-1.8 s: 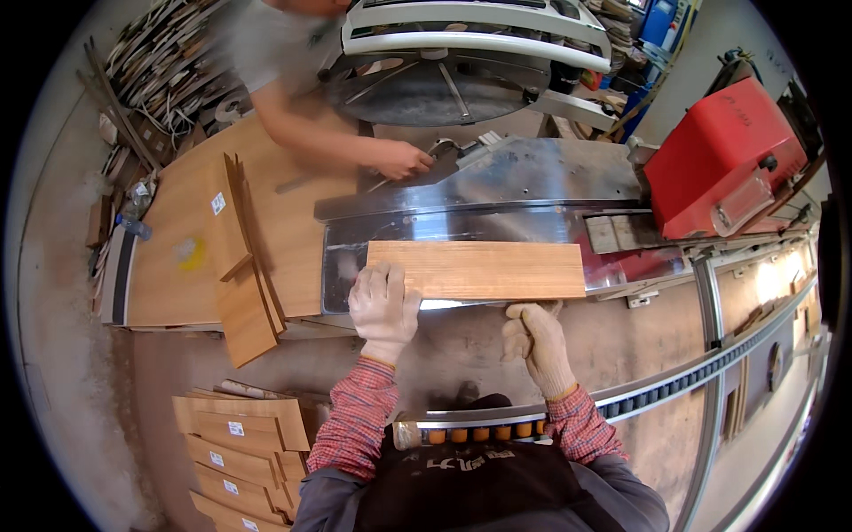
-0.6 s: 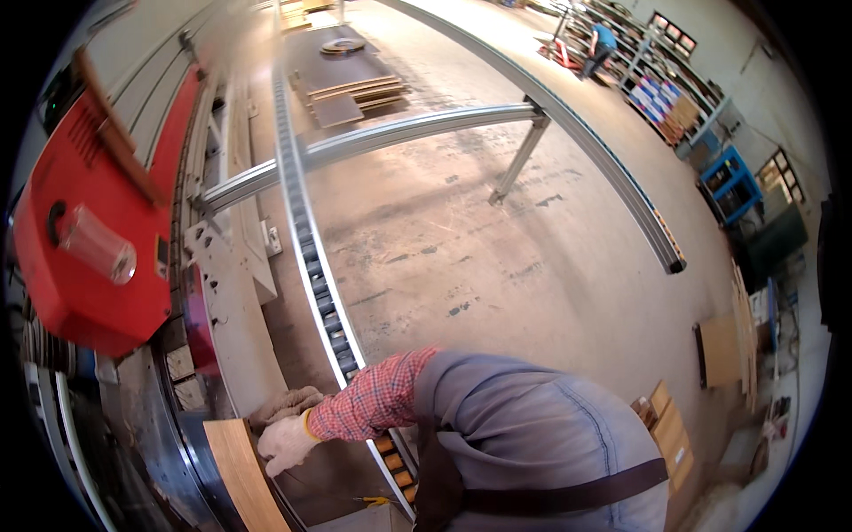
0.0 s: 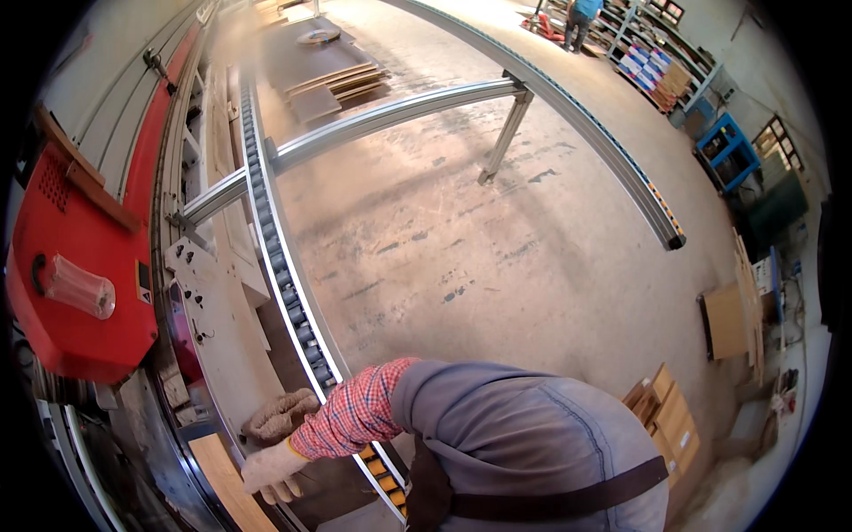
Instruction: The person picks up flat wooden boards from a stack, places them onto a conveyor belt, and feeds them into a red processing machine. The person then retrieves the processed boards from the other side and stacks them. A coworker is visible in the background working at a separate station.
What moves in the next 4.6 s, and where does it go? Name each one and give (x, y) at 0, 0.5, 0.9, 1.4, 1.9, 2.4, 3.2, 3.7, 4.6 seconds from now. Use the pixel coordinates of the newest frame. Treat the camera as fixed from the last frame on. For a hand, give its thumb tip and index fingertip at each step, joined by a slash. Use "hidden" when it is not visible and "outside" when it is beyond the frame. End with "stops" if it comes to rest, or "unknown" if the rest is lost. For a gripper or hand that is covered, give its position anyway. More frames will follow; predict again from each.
light wooden board: (237, 499) (237, 499) (237, 499) (237, 499) (237, 499) (237, 499) (237, 499) (237, 499) (214, 484)
left hand: outside (228, 531)/outside outside outside outside outside outside outside outside
right hand: (261, 494)/(264, 502) (375, 524)/(368, 511) (384, 520)/(376, 511) (381, 507)/(373, 499) (381, 515)/(372, 506) (422, 492)/(408, 481) (432, 490)/(420, 476) (419, 488)/(403, 477) (234, 492)/(237, 489)

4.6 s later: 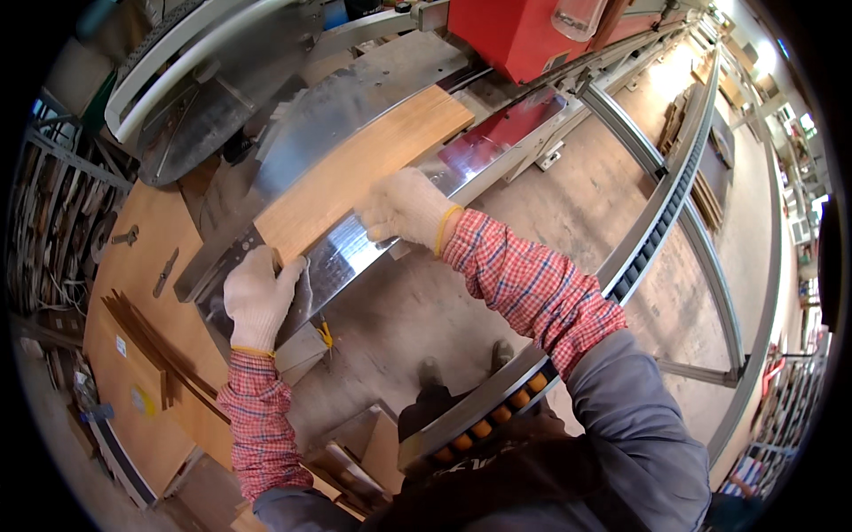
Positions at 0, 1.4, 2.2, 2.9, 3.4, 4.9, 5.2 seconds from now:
light wooden board: (130, 354) (130, 354) (130, 354) (130, 354) (130, 354) (132, 336) (159, 347)
left hand: (298, 261)/(274, 273) (471, 121)/(453, 116) (310, 222)/(278, 248) (333, 238)/(306, 233) (396, 191)/(349, 197) (209, 387)/(211, 380) (258, 431)/(250, 419)
right hand: (364, 200)/(364, 202) (533, 73)/(528, 76) (637, 118)/(631, 115) (637, 113)/(632, 109) (608, 260)/(601, 249) (430, 266)/(419, 249) (272, 355)/(255, 325)

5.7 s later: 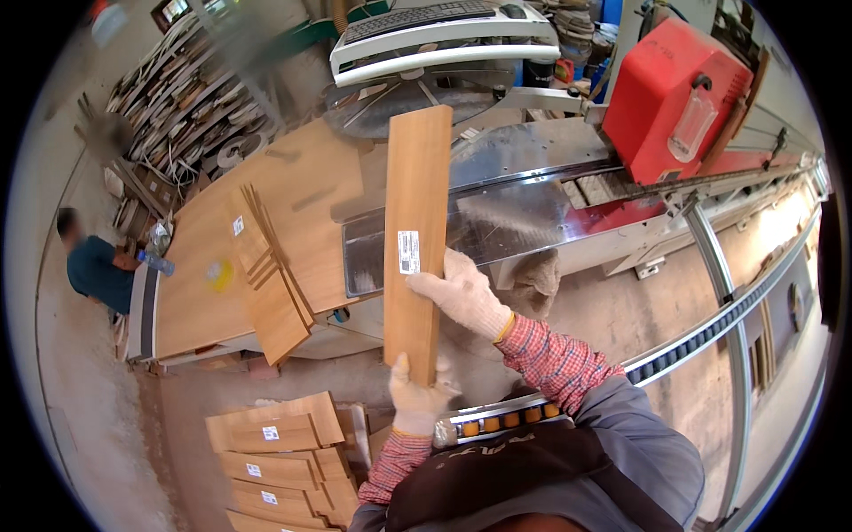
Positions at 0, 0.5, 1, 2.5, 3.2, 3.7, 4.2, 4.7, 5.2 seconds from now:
light wooden board: (417, 242) (427, 246) (423, 269) (536, 188) (551, 182) (599, 173) hidden hidden hidden
left hand: (395, 354)/(429, 348) (388, 331)/(431, 332) (383, 325)/(422, 313) (435, 239)/(407, 242) (472, 230)/(444, 231) (546, 213)/(518, 212) (615, 198)/(594, 185) (391, 209)/(370, 208) (268, 229)/(236, 240)
right hand: (414, 278)/(413, 261) (431, 258)/(434, 242) (446, 243)/(440, 237) (522, 221)/(516, 226) (541, 207)/(532, 213) (601, 193)/(599, 200) (660, 263)/(654, 267) (642, 345)/(646, 334) (655, 334)/(659, 328)

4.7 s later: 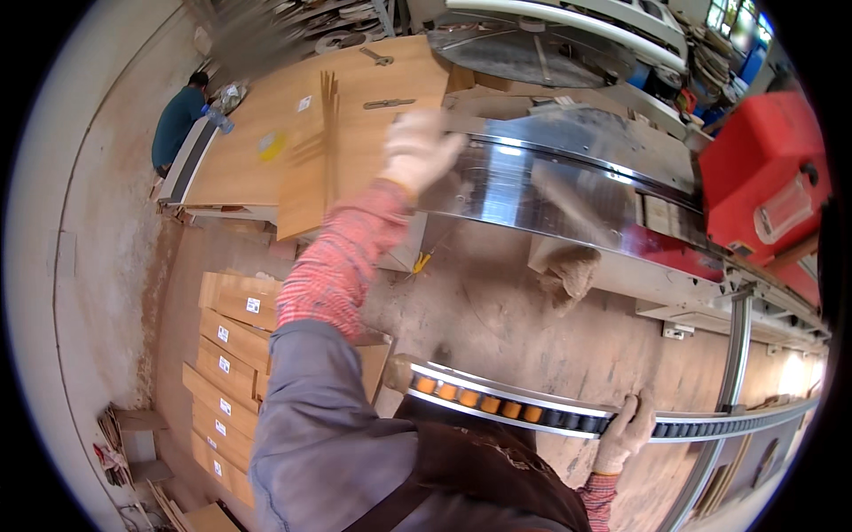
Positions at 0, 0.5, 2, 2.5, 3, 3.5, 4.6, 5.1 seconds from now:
light wooden board: (310, 117) (310, 117) (528, 242) (558, 301) (656, 159) (560, 192) (582, 197) (599, 200)
left hand: (459, 138)/(439, 130) (333, 117)/(299, 117) (432, 331)/(448, 289) (441, 355)/(438, 284) (445, 298)/(449, 288) (492, 205)/(469, 161) (519, 194)/(493, 184) (561, 203)/(536, 194)
right hand: (633, 401)/(642, 393) (649, 398)/(657, 394) (542, 272)/(541, 245) (621, 339)/(620, 288) (650, 221)/(663, 188) (542, 203)/(543, 184) (589, 215)/(578, 216) (631, 217)/(622, 221)

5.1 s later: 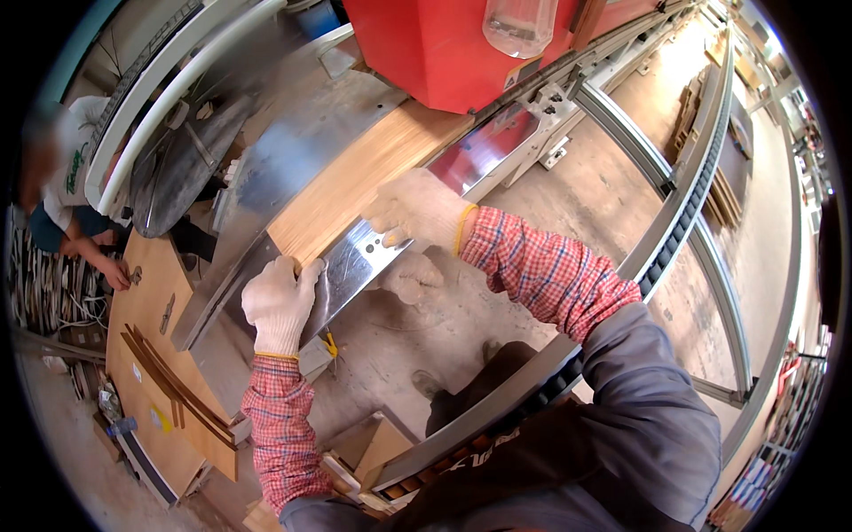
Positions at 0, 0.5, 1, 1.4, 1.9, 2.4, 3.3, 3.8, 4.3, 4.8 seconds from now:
light wooden board: (365, 176) (387, 150) hidden hidden hidden hidden hidden hidden hidden hidden
light wooden board: (146, 382) (146, 382) (146, 382) (146, 382) (146, 382) (146, 375) (227, 444) (284, 382) (300, 343) (182, 346)
left hand: (316, 262)/(294, 278) (382, 198)/(349, 218) (445, 125)/(410, 119) (312, 365)/(311, 375) (208, 437)/(193, 442) (171, 375)/(163, 389) (272, 526)/(275, 480) (255, 463)/(277, 422) (261, 423)/(283, 399) (271, 438)/(249, 414)
right hand: (377, 198)/(373, 212) (446, 130)/(434, 141) (564, 289)/(571, 284) (547, 325)/(553, 321) (568, 279)/(571, 270) (579, 276)/(580, 271) (329, 401)/(323, 375) (289, 343)/(266, 324) (290, 346)/(284, 321) (272, 383)/(257, 322)

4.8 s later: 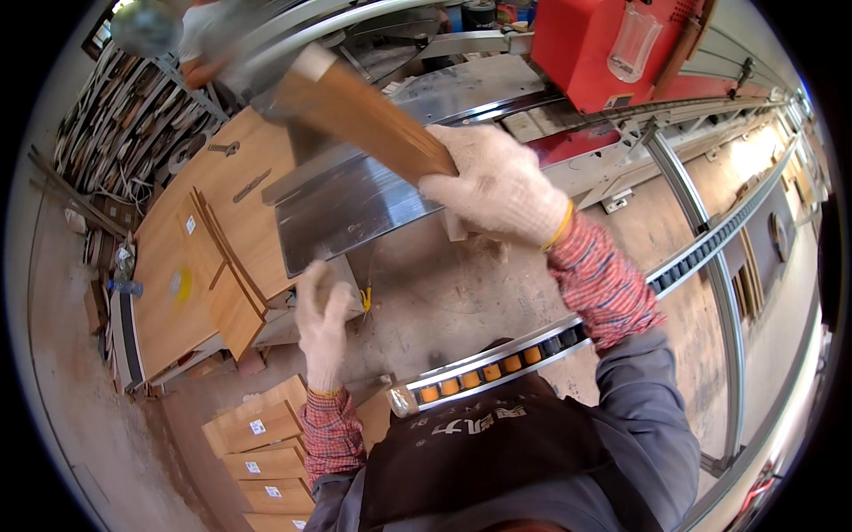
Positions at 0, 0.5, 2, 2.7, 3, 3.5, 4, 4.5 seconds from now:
light wooden board: (370, 122) (415, 189) (467, 131) (514, 118) (547, 111) hidden hidden hidden
light wooden board: (200, 239) (200, 239) (200, 239) (200, 239) (200, 239) (200, 239) (200, 239) (194, 262)
left hand: (340, 286)/(322, 264) (356, 243)/(324, 202) (393, 194)/(369, 199) (483, 158)/(453, 164) (537, 141)/(505, 141) (488, 146)/(466, 151) (230, 249)/(205, 261) (188, 293)/(207, 283)
right hand: (427, 182)/(425, 148) (408, 197)/(402, 183) (469, 164)/(464, 172) (550, 131)/(539, 137) (588, 125)/(586, 131) (620, 285)/(619, 277) (634, 276)/(636, 267) (627, 271)/(633, 259)

